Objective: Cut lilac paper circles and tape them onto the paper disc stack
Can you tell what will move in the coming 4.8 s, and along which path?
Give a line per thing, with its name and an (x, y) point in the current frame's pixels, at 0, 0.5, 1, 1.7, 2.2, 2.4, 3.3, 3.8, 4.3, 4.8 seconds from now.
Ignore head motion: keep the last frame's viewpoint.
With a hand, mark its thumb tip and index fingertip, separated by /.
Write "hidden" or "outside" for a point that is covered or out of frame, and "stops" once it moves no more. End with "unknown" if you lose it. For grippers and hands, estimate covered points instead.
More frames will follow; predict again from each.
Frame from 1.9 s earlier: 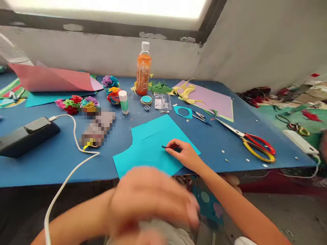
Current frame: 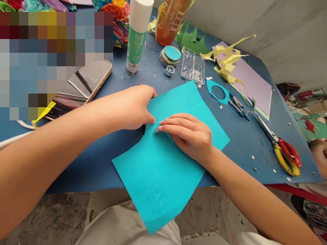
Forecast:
turquoise paper sheet: (165, 160) (165, 156) (165, 155) (163, 156) (162, 153) (163, 152) (170, 146) (170, 150) (170, 149) (174, 151)
small metal blade: (157, 130) (153, 131) (169, 120) (152, 126) (160, 133) (170, 139) (211, 129) (217, 128) stops
left hand: (154, 122)/(152, 101) (153, 121)/(152, 102) (151, 122)/(153, 98) (148, 123)/(152, 97) (150, 125)/(152, 97) (149, 124)/(152, 95) (159, 119)/(162, 89) (161, 123)/(155, 107) (159, 123)/(154, 107) (170, 128)/(161, 97)
right hand: (167, 131)/(155, 132) (164, 130)/(153, 132) (173, 122)/(167, 121) (160, 127)/(150, 126) (167, 135)/(160, 134) (175, 141)/(169, 140) (208, 134)/(206, 126) (173, 148)/(162, 128) (171, 148)/(161, 125) (194, 131)/(182, 118)

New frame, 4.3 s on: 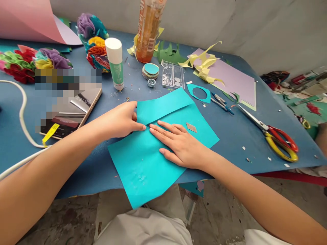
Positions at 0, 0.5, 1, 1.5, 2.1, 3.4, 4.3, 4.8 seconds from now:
turquoise paper sheet: (157, 150) (161, 151) (165, 155) (165, 151) (169, 155) (184, 161) (181, 161) (179, 160)
small metal blade: (192, 127) (192, 127) (192, 127) (192, 127) (194, 124) (192, 114) (153, 104) (150, 101)
left hand: (145, 128)/(138, 116) (152, 131)/(145, 107) (149, 139)/(140, 101) (154, 137)/(143, 100) (146, 123)/(145, 120) (162, 149)/(160, 123) (153, 139)/(148, 124) (154, 140)/(151, 116)
right hand: (159, 149)/(148, 129) (176, 131)/(164, 121) (172, 135)/(162, 126) (195, 126)/(194, 117) (194, 127)/(191, 127) (190, 115)/(188, 114) (155, 107)/(153, 100) (153, 104)/(151, 100)

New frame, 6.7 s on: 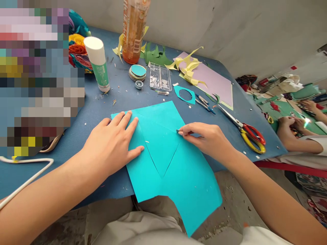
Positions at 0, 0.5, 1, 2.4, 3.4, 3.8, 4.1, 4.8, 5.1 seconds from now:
turquoise paper sheet: (171, 163) (173, 163) (170, 172) (180, 179) (193, 159) (194, 164) (197, 168) (192, 174) (192, 174)
small metal blade: (178, 131) (195, 124) (196, 121) stops
turquoise paper triangle: hidden hidden hidden (164, 147) (169, 151) (170, 150) (172, 151) (158, 101) (147, 101)
left hand: (141, 144)/(136, 118) (142, 147)/(137, 118) (143, 157)/(136, 117) (136, 117)/(137, 119) (146, 121)/(147, 121) (157, 138)/(159, 133) (158, 142)/(161, 136) (154, 109)/(148, 116) (148, 97)/(143, 98)
right hand: (184, 133)/(181, 137) (198, 127)/(194, 126) (155, 156)/(145, 134) (162, 137)/(155, 133) (151, 118)/(137, 109) (157, 114)/(139, 104) (157, 113)/(139, 106) (162, 105)/(156, 113) (159, 114)/(154, 112)

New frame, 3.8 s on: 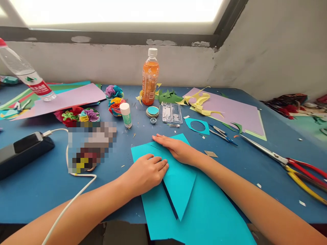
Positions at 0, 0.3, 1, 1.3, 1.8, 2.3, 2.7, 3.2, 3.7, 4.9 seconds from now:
turquoise paper sheet: (199, 201) (202, 205) (194, 210) (194, 210) (194, 210) (194, 210) (194, 210) (194, 210) (194, 210) (182, 209)
turquoise paper triangle: (179, 182) (180, 184) (162, 139) (155, 138) (152, 152) (161, 148) (164, 145) (169, 147) (171, 146) (132, 146)
left hand: (165, 169)/(168, 164) (166, 173)/(169, 168) (158, 145)/(155, 150) (154, 137)/(153, 135) (157, 139)/(160, 142) (159, 146)/(159, 151) (171, 173)/(164, 164) (171, 175)/(168, 174) (169, 176)/(171, 177) (139, 127)/(140, 137)
right hand: (167, 146)/(151, 138) (167, 146)/(151, 139) (168, 140)/(165, 146) (165, 148)/(162, 145) (161, 156)/(154, 136) (164, 145)/(157, 139) (162, 144)/(164, 144) (161, 149)/(168, 151) (162, 149)/(171, 155) (175, 190)/(167, 163)

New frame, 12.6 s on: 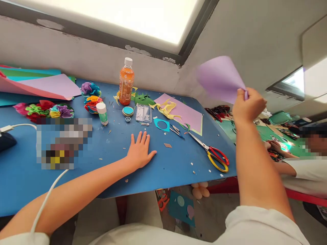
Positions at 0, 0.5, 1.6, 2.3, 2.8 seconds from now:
lilac paper sheet: (221, 78) (207, 83) (143, 205) (154, 161) (131, 153)
left hand: (158, 152)/(150, 137) (220, 243)/(212, 232) (120, 211)/(119, 177) (140, 166)/(138, 146) (118, 136)/(121, 130)
right hand: (239, 92)/(240, 91) (255, 107)/(242, 114) (163, 204)/(158, 198) (171, 149)/(173, 143) (146, 165)/(134, 159)

